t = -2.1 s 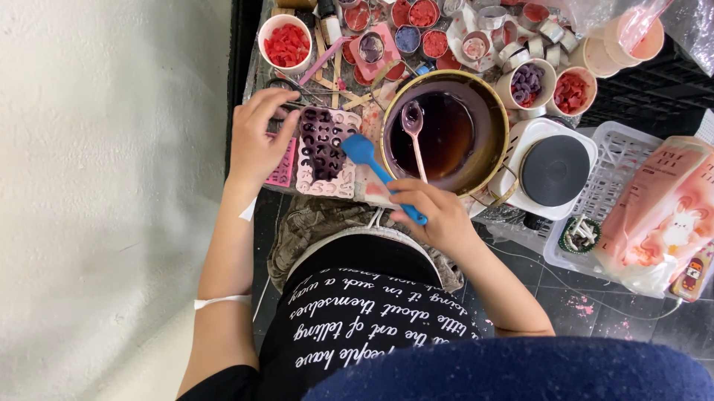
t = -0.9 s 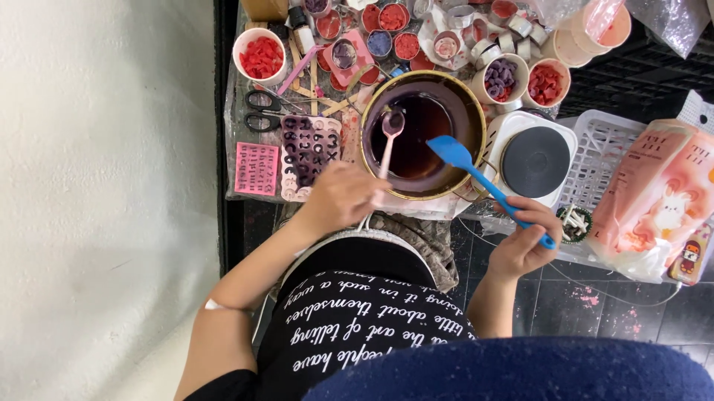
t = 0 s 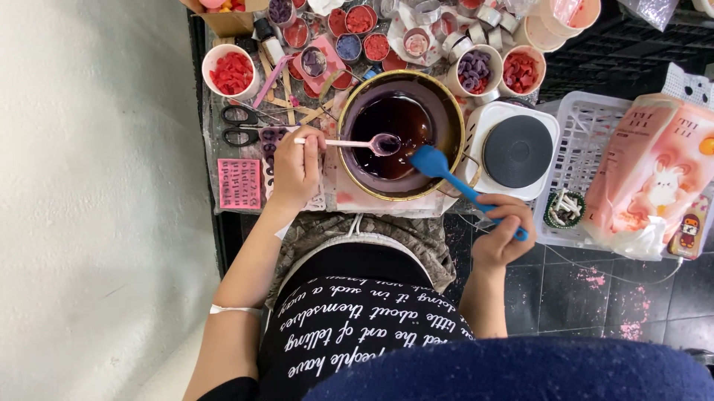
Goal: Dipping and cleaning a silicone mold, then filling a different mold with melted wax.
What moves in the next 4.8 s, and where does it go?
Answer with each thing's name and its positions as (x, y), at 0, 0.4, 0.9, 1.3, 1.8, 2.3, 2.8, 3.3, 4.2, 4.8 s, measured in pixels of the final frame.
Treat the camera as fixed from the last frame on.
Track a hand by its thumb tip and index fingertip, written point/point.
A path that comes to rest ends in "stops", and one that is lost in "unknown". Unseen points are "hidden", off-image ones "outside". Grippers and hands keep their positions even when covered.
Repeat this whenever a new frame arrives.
blue silicone spatula: (465, 190) (462, 182) (464, 181) (459, 179) (458, 179) (457, 179) (458, 179) (461, 186) (452, 182) (449, 181)
long pink spoon: (348, 144) (338, 144) (240, 152) (233, 155) (251, 162) (232, 159) (237, 155) (311, 141) (255, 146) (252, 149)
left hand: (313, 136)/(321, 145) (300, 139)/(313, 148) (175, 161)/(200, 161) (184, 168)/(205, 170) (236, 188)/(240, 189) (190, 173)/(209, 176) (195, 168)/(215, 169) (270, 138)/(286, 147) (194, 145)/(220, 150) (212, 157)/(227, 162)
right hand: (509, 214)/(488, 212) (511, 206)/(489, 205) (518, 205)/(499, 202) (512, 202)/(494, 199) (512, 202)/(493, 199) (511, 202)/(492, 199) (511, 201)/(493, 199) (514, 209)/(496, 206) (506, 202)/(489, 201) (502, 202)/(487, 201)

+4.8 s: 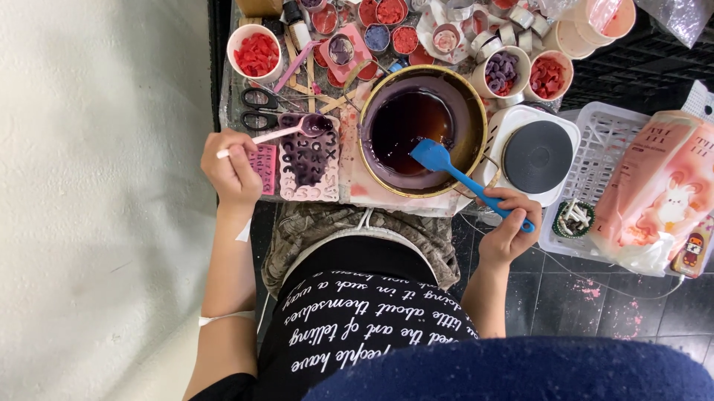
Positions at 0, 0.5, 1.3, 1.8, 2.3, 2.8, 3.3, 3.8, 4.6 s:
blue silicone spatula: (470, 183) (470, 182) (485, 190) (463, 180) (476, 180) (474, 180) (474, 181) (479, 183) (463, 178)
long pink spoon: (276, 135) (257, 137) (321, 135) (367, 137) (327, 134) (253, 150) (279, 171) (261, 145) (358, 128)
left hand: (235, 140)/(248, 146) (214, 151)/(231, 153) (284, 134)/(296, 141) (348, 116)/(348, 127) (272, 116)/(296, 129) (194, 142)/(224, 148) (246, 176)/(259, 179) (197, 149)/(227, 149) (331, 104)/(339, 118)
right hand: (523, 208)/(506, 206) (524, 206)/(507, 205) (543, 217)/(529, 213) (508, 197)/(496, 194) (539, 202)/(524, 197) (537, 200)/(521, 194) (536, 201)/(521, 195) (543, 204)/(528, 198) (514, 199)/(505, 194)

